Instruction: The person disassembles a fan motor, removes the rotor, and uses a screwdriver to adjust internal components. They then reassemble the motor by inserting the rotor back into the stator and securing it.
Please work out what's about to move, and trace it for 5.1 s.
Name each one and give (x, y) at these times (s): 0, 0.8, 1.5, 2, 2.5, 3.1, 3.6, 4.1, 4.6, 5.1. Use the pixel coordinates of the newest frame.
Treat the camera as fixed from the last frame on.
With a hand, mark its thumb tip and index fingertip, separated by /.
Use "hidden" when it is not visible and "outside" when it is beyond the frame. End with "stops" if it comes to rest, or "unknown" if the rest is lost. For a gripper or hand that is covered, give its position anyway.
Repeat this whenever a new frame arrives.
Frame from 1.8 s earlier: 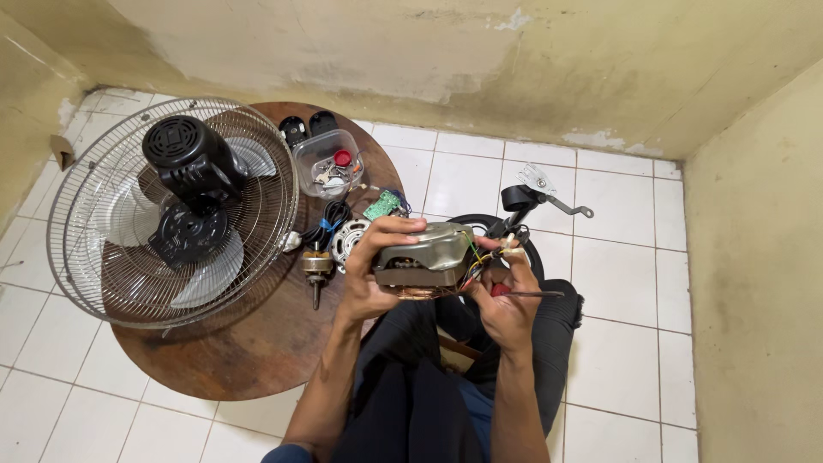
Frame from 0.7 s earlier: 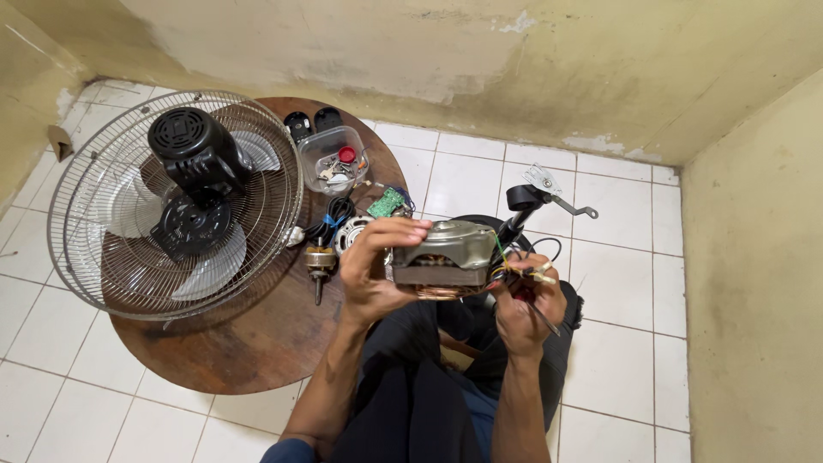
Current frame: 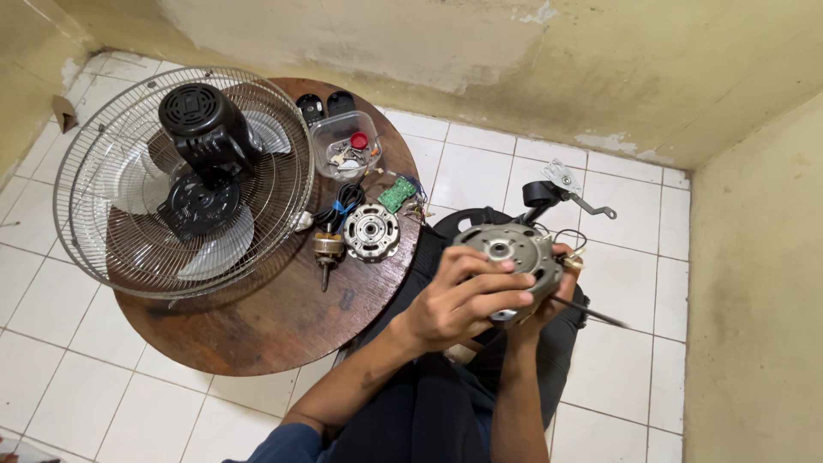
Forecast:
metal fan motor stator with housing and wires: (507, 266) (533, 284) (520, 300) (468, 298) (437, 296) (421, 283) (410, 288) (417, 298) (429, 290) (437, 289)
red-handled screwdriver: (572, 305) (472, 305) (588, 270) (530, 289) (506, 286) (495, 279) (556, 289) (521, 279) (543, 301) (533, 288)
left hand: (510, 313)/(522, 293) (448, 254)/(490, 248) (480, 284)/(485, 258) (450, 241)/(476, 263) (429, 236)/(468, 248) (414, 223)/(403, 253) (410, 226)/(447, 248) (419, 241)/(452, 269) (424, 232)/(444, 249) (424, 233)/(442, 259)
right hand: (568, 264)/(556, 250) (526, 256)/(509, 242) (540, 283)/(524, 260) (482, 269)/(496, 250) (470, 281)/(485, 238) (482, 274)/(493, 238) (496, 281)/(521, 241) (468, 287)/(482, 259) (496, 266)/(510, 253) (495, 261)/(510, 248)

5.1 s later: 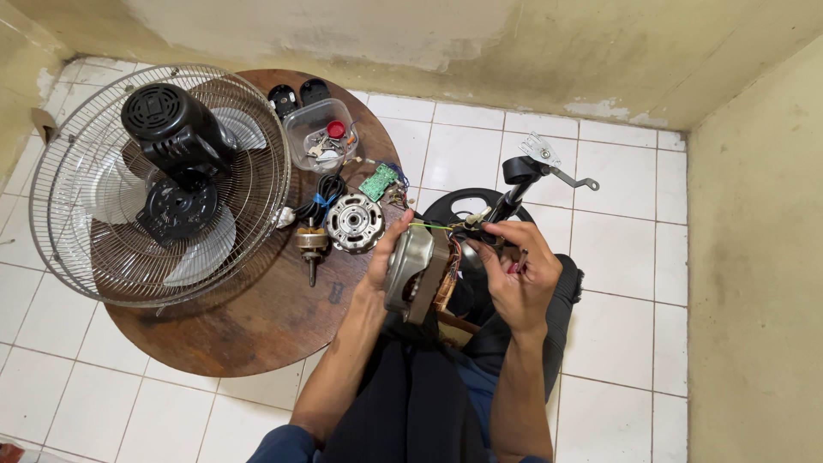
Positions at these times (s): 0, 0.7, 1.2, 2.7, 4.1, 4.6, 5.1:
metal fan motor stator with housing and wires: (420, 273) (410, 280) (408, 282) (400, 290) (479, 220) (544, 212) (548, 166)
red-handled screwdriver: (516, 265) (498, 274) (490, 264) (481, 257) hidden (623, 249) (643, 150)
left hand: (404, 216)/(425, 242) (395, 222)/(440, 229) (401, 219)/(442, 228) (417, 230)/(454, 252) (425, 185)/(450, 183) (472, 208)/(483, 205) (511, 205)/(525, 134)
right hand: (475, 241)/(489, 225) (458, 254)/(465, 231) (456, 246)/(462, 235) (466, 240)/(464, 227) (449, 240)/(497, 209) (520, 239)/(569, 186) (549, 213)/(556, 136)

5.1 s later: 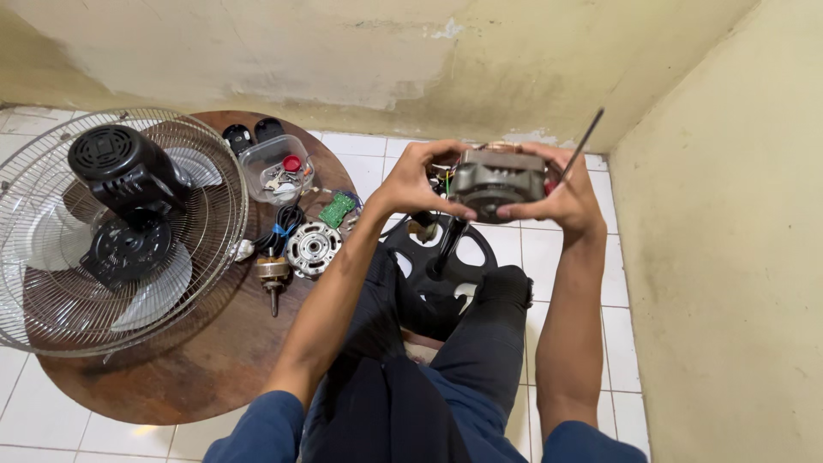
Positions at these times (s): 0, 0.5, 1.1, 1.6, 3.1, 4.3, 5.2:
metal fan motor stator with housing and wires: (498, 181) (488, 141) (474, 136) (474, 144) (491, 154) stops
red-handled screwdriver: (570, 163) (544, 175) (523, 196) (517, 183) (538, 178) (541, 177) (536, 185)
left hand: (470, 216)/(477, 157) (476, 166)/(461, 113) (460, 160)/(451, 110) (458, 165)/(454, 116) (460, 182)/(471, 125) (464, 182)/(476, 121) (472, 183)/(475, 122)
right hand: (503, 220)/(502, 156) (545, 139)/(519, 163) (500, 188)/(496, 181) (496, 166)/(490, 160) (496, 180)/(522, 146) (497, 180)/(527, 146) (489, 190)/(524, 151)

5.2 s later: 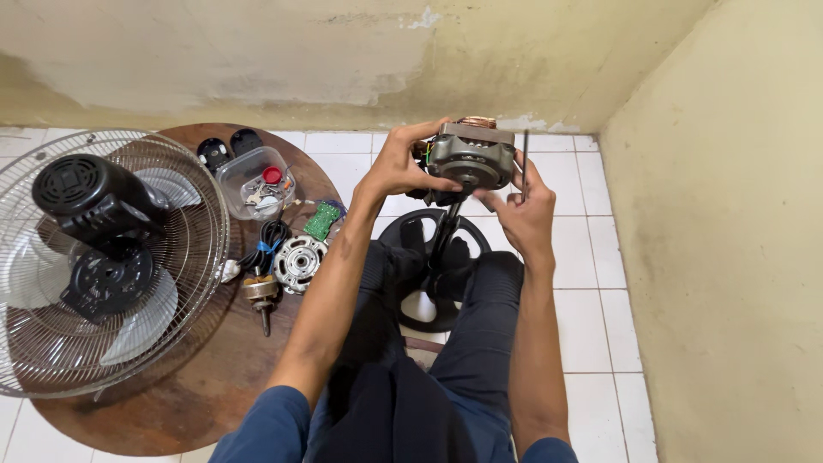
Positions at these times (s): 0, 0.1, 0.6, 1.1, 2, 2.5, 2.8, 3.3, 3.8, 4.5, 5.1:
metal fan motor stator with housing and wires: (472, 154) (472, 152) (472, 155) (470, 152) (470, 155) (471, 152) (472, 151) (401, 178) (276, 234) (272, 229) (272, 223)
red-handled screwdriver: (523, 184) (514, 195) (522, 187) (520, 194) (514, 200) (523, 205) (518, 188) (481, 208) (340, 175) (267, 156) (279, 153)
left hand: (455, 187)/(454, 121) (456, 186)/(453, 119) (454, 190)/(449, 122) (454, 184)/(454, 120) (447, 186)/(458, 122) (452, 186)/(457, 120) (454, 185)/(450, 115) (390, 210)/(377, 144) (263, 246)/(261, 217) (263, 231)/(259, 221) (261, 226)/(259, 220)
right hand: (475, 192)/(509, 148) (473, 207)/(509, 158) (498, 187)/(505, 176) (517, 165)/(501, 150) (512, 176)/(495, 169) (494, 182)/(512, 162) (473, 179)/(503, 144) (408, 205)/(435, 158) (311, 182)/(317, 175) (266, 169)/(260, 161) (277, 161)/(272, 158)

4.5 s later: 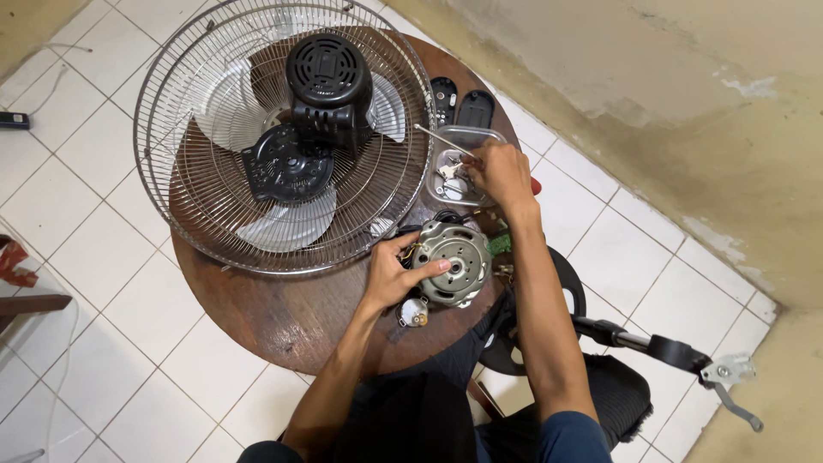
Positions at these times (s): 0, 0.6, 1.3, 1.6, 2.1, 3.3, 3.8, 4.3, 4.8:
metal fan motor stator with housing and wires: (451, 262) (450, 247) (458, 247) (457, 248) (456, 247) (466, 288) (607, 402) (749, 396) (742, 377)
red-handled screwdriver: (478, 157) (490, 160) (464, 155) (463, 153) (463, 152) (548, 285) outside (753, 410) (724, 435)
left hand: (445, 265)/(440, 239) (441, 249)/(436, 229) (453, 249)/(443, 231) (454, 250)/(442, 232) (453, 251)/(443, 230) (456, 293)/(456, 252) (587, 417)/(609, 340) (729, 405)/(767, 342) (726, 387)/(759, 323)
right hand: (468, 169)/(468, 158) (483, 166)/(480, 159) (475, 156)/(474, 156) (473, 154)/(473, 157) (474, 155)/(472, 155) (517, 271)/(524, 261) (686, 431)/(685, 414) (741, 379)/(719, 367) (722, 402)/(703, 391)

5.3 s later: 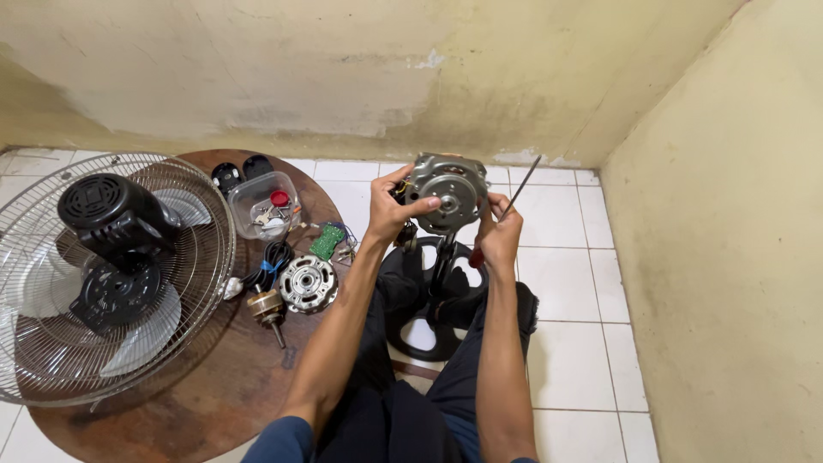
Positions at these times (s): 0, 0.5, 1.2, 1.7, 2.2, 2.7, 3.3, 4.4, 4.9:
metal fan motor stator with housing and wires: (446, 194) (414, 207) (412, 210) (430, 225) (416, 232) (416, 197) (432, 185) (450, 202) (447, 200)
red-handled screwdriver: (503, 216) (496, 250) (502, 239) (494, 243) (499, 234) (499, 241) (486, 251) (472, 267) (505, 233)
left hand: (437, 202)/(434, 166) (401, 214)/(401, 188) (398, 218)/(399, 192) (411, 228)/(423, 209) (396, 236)/(409, 214) (401, 204)/(401, 167) (419, 191)/(418, 157) (435, 207)/(442, 175) (431, 205)/(437, 173)
right hand: (481, 202)/(477, 201) (480, 227)/(477, 227) (492, 223)/(489, 227) (485, 223)/(483, 225) (488, 215)/(486, 220) (487, 223)/(484, 226) (474, 231)/(467, 235) (468, 250)/(468, 262) (499, 214)/(497, 224)

